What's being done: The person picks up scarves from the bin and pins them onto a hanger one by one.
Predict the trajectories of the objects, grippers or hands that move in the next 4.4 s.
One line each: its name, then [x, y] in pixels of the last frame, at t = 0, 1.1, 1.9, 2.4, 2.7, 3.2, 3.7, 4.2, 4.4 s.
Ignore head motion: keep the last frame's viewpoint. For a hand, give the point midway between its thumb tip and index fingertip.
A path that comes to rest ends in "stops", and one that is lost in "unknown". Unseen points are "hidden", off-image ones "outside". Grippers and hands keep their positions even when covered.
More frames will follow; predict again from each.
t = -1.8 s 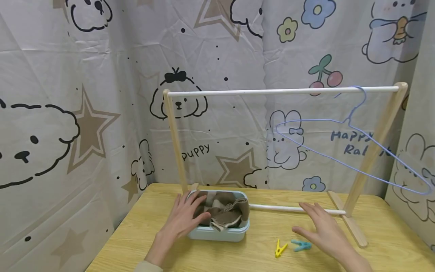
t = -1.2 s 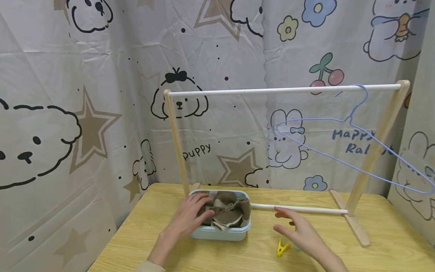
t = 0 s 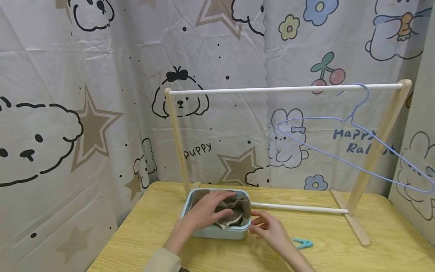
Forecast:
brown plaid scarf: [230, 211] [220, 207] [222, 206] [215, 192] [211, 186] [200, 181] [196, 156] [196, 146] [198, 151]
left hand: [234, 201] [246, 210] [231, 187] [214, 153] [207, 139] [199, 108] [185, 78] [182, 51] [180, 51]
right hand: [247, 217] [246, 218] [245, 218] [244, 219] [244, 219] [244, 220] [244, 219] [259, 209] [273, 198]

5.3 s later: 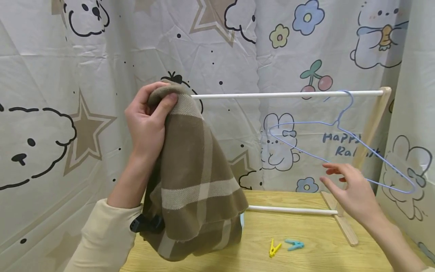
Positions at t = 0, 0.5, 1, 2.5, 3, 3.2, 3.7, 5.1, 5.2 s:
brown plaid scarf: [194, 178] [191, 187] [190, 195] [196, 202] [205, 206] [208, 205] [216, 204] [244, 210] [245, 210]
light blue wire hanger: [340, 141] [340, 141] [340, 141] [334, 140] [336, 133] [336, 128] [303, 148] [235, 182] [229, 190]
left hand: [175, 92] [173, 107] [175, 119] [181, 128] [196, 133] [201, 133] [216, 132] [251, 136] [247, 133]
right hand: [318, 171] [345, 156] [366, 150] [370, 151] [373, 147] [375, 144] [342, 158] [285, 198] [282, 205]

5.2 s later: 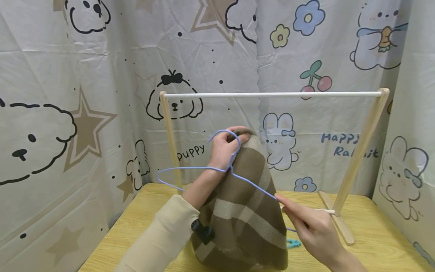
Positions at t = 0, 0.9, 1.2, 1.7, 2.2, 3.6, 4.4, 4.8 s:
brown plaid scarf: [243, 208] [243, 225] [244, 225] [247, 233] [249, 233] [243, 224] [245, 238] [253, 236]
light blue wire hanger: [228, 188] [242, 185] [242, 185] [247, 182] [249, 181] [234, 187] [238, 181] [249, 177]
left hand: [246, 132] [235, 165] [233, 165] [235, 181] [224, 188] [251, 172] [264, 192] [241, 208]
right hand: [280, 203] [287, 203] [287, 202] [290, 200] [293, 197] [279, 205] [281, 201] [293, 197]

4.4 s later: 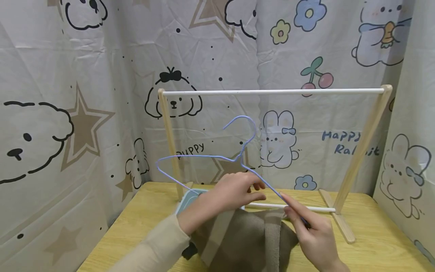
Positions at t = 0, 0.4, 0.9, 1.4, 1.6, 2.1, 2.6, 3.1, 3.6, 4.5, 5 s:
brown plaid scarf: [245, 238] [253, 235] [244, 234] [227, 230] [226, 232] [228, 235] [230, 237] [232, 237] [236, 239] stops
light blue wire hanger: [237, 180] [249, 176] [250, 179] [251, 185] [248, 186] [244, 186] [241, 185] [241, 184] [235, 183] [233, 182] [230, 179]
left hand: [264, 191] [241, 207] [228, 200] [213, 194] [219, 198] [248, 210] [254, 214] [264, 213] [273, 218] [278, 224] [285, 232]
right hand: [282, 201] [294, 197] [297, 199] [302, 202] [300, 202] [292, 202] [289, 201] [288, 200] [285, 199] [283, 198] [281, 197]

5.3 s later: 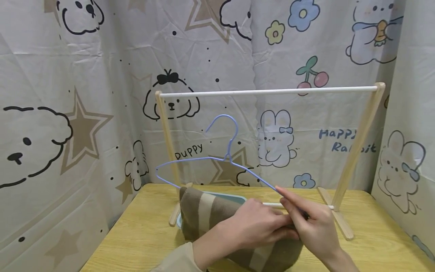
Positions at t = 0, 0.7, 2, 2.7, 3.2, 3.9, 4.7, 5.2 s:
brown plaid scarf: [238, 234] [249, 238] [247, 238] [244, 240] [231, 228] [218, 224] stops
light blue wire hanger: [227, 178] [236, 184] [244, 185] [239, 188] [226, 174] [214, 168] stops
left hand: [292, 227] [240, 209] [188, 177] [183, 186] [170, 181] [158, 178] stops
right hand: [277, 195] [287, 197] [300, 197] [293, 194] [301, 187] [281, 213] [281, 232] [283, 233]

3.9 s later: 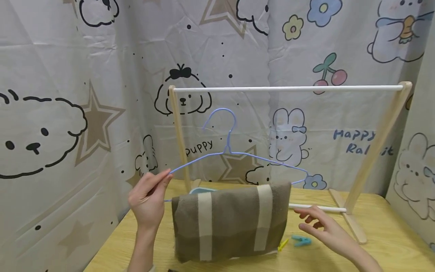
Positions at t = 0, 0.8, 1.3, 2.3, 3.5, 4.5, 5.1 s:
light blue wire hanger: [228, 166] [226, 165] [227, 166] [228, 166] [233, 168] [238, 167] [237, 167]
teal clothespin: [302, 241] [302, 241] [300, 239] [294, 220] [256, 195] [208, 190] [195, 192]
left hand: [172, 174] [173, 174] [174, 174] [175, 174] [180, 175] [183, 175] [183, 175]
right hand: [294, 214] [292, 233] [294, 234] [289, 217] [254, 192] [209, 186] [194, 187]

